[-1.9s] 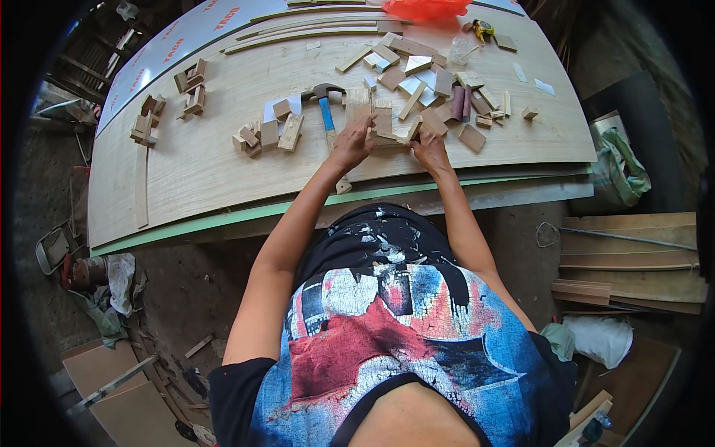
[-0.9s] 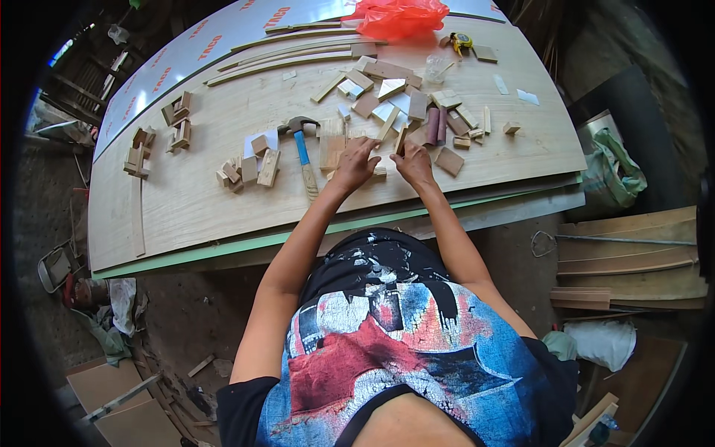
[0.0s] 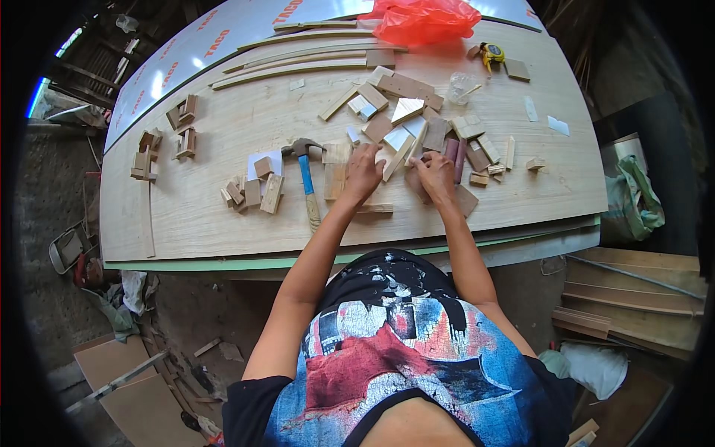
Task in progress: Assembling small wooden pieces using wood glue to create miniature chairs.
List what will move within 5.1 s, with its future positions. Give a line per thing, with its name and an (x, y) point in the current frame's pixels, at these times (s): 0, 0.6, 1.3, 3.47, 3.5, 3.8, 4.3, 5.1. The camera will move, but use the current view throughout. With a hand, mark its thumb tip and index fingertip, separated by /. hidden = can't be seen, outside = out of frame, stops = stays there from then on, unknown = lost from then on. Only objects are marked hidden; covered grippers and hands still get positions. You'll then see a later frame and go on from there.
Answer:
small white-faced wooden block: (353, 135) (357, 136) (392, 198) stops
narrow angled wooden assembly: (365, 209) (365, 209) (367, 204) (360, 193) stops
left hand: (382, 162)/(379, 148) (363, 143)/(354, 125) (366, 209)/(364, 172) (339, 199)/(343, 172) (340, 199)/(343, 172) (342, 200)/(344, 174) (341, 198)/(345, 172) (342, 201)/(346, 179)
right hand: (412, 159)/(424, 158) (395, 158)/(401, 153) (396, 199)/(394, 188) (399, 193)/(388, 176) (399, 193)/(389, 175) (398, 192)/(390, 173) (397, 194)/(390, 173) (397, 192)/(389, 179)

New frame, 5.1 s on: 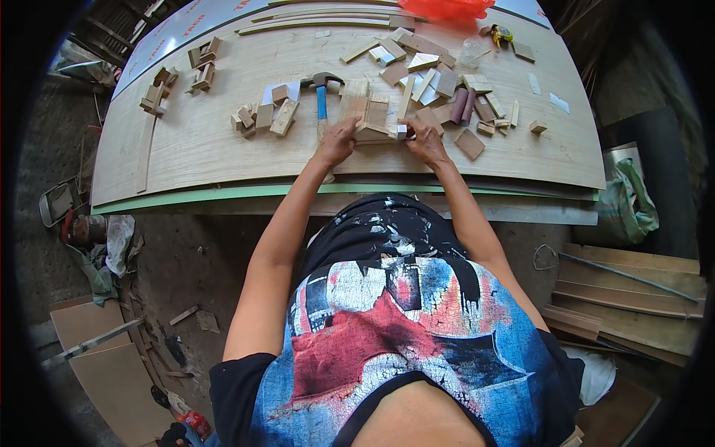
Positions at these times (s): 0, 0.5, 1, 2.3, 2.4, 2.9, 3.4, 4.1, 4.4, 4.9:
left hand: (351, 140)/(359, 117) (363, 144)/(364, 116) (368, 136)/(368, 107) (365, 136)/(363, 108) (363, 136)/(360, 109) (366, 132)/(364, 108) (366, 136)/(366, 109) (369, 136)/(371, 108) stops
right hand: (406, 137)/(400, 123) (399, 145)/(399, 126) (395, 145)/(404, 117) (382, 137)/(384, 132) (382, 137)/(384, 132) (382, 137)/(384, 132) (384, 140)/(385, 133) (385, 139)/(387, 136) (385, 141)/(386, 131) (387, 148)/(394, 116)

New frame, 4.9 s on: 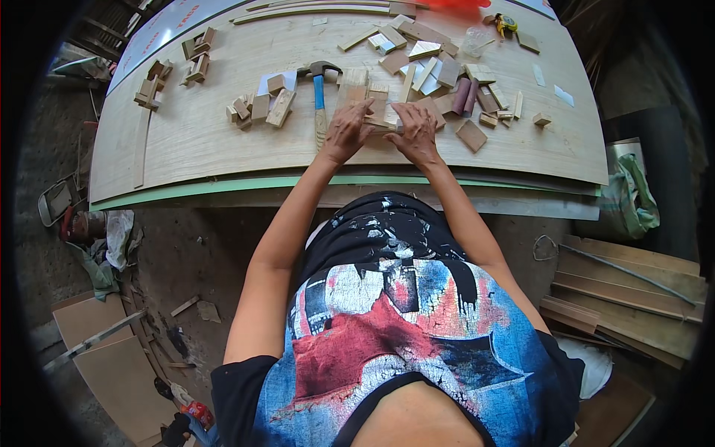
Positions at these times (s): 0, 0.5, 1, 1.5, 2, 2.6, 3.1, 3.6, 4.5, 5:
left hand: (371, 128)/(373, 97) (375, 125)/(383, 102) (371, 120)/(379, 105) (362, 124)/(370, 96) (362, 122)/(369, 100) (367, 124)/(371, 95) (369, 124)/(377, 98) (371, 129)/(375, 98) (366, 122)/(382, 112) (384, 132)/(386, 109)
right hand: (387, 138)/(393, 106) (392, 137)/(395, 111) (385, 134)/(383, 125) (379, 130)/(379, 119) (378, 129)/(380, 121) (379, 129)/(380, 122) (381, 127)/(380, 122) (414, 118)/(418, 106) (403, 132)/(406, 117) (411, 118)/(417, 111)

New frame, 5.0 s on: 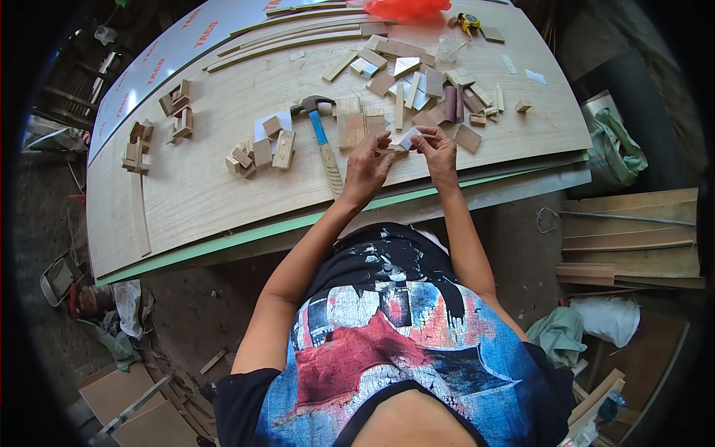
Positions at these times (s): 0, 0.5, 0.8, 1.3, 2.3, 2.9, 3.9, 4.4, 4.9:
small white-faced wooden block: (410, 139) (431, 130) (451, 118) (449, 106) (436, 57) stops
left hand: (392, 155)/(390, 133) (432, 144)/(423, 119) (455, 128)/(446, 111) (453, 115)/(448, 104) (436, 64)/(433, 55) (438, 64)/(436, 56) stops
right hand: (412, 136)/(415, 128) (442, 123)/(436, 130) (459, 114)/(456, 122) (456, 103)/(455, 106) (452, 56)/(457, 51) (453, 55)/(457, 54) (450, 55)/(449, 51) stops

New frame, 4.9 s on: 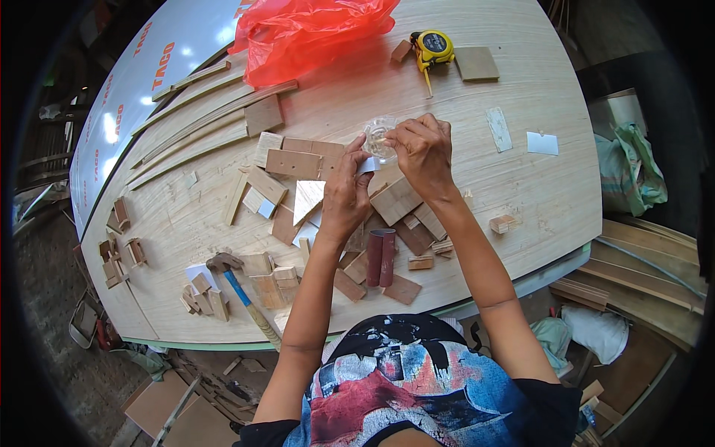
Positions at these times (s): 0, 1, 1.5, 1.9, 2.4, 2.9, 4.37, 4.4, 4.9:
small white-faced wooden block: (368, 165) (350, 162) (334, 241) (323, 298) (290, 334) (265, 315) (331, 289) stops
thin glue applicator stick: (385, 141) (394, 153) (385, 286) (350, 367) (297, 389) (274, 374) (287, 361) stops
left hand: (366, 175)/(366, 157) (357, 172)/(348, 159) (337, 254)/(332, 229) (304, 304)/(326, 295) (273, 340)/(291, 327) (270, 325)/(266, 308) (319, 287)/(321, 273) stops
right hand: (389, 141)/(390, 137) (429, 147)/(429, 146) (436, 243)/(427, 228) (408, 324)/(400, 306) (338, 355)/(336, 340) (306, 348)/(298, 332) (321, 335)/(313, 320) stops

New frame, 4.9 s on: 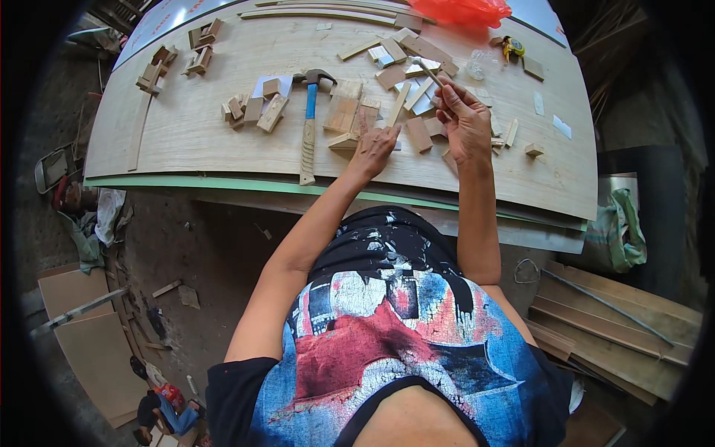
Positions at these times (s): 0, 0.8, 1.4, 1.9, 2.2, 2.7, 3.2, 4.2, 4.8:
small white-faced wooden block: (397, 145) (385, 92) (394, 89) (388, 88) (386, 89) (380, 90) (385, 85) (388, 90) (394, 88)
thin glue applicator stick: (429, 73) (411, 90) (419, 86) (424, 82) (419, 83) (406, 84) (414, 83) stops
left hand: (387, 139)/(398, 124) (372, 92)/(379, 86) (393, 101)/(391, 83) (380, 86)/(382, 77) (375, 83)/(382, 85) (369, 87)/(378, 89) (379, 86)/(388, 83) (387, 92)/(388, 84) (390, 95)/(391, 84)
right hand: (447, 88)/(442, 81) (428, 98)/(427, 91) (439, 91)/(436, 89) (442, 89)/(438, 90) (438, 90)/(433, 91) (424, 93)/(419, 94) (432, 92)/(433, 92) stops

